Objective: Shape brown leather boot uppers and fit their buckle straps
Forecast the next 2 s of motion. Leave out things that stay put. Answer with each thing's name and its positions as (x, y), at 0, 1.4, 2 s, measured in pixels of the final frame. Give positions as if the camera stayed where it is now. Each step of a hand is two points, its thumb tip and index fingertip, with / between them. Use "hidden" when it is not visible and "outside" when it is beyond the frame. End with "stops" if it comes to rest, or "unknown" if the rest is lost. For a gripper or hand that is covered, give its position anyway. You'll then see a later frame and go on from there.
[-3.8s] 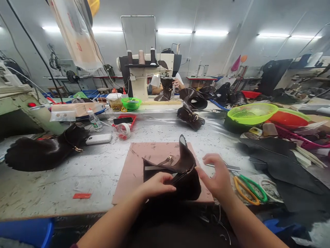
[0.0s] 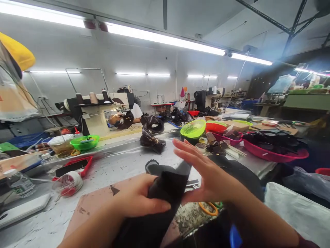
black fabric boot lining: (159, 200) (173, 188) (174, 191)
left hand: (167, 208)/(168, 197) (164, 158)/(161, 154) (161, 168)/(150, 159)
right hand: (183, 202)/(173, 155) (177, 160)/(177, 150) (174, 163)/(175, 156)

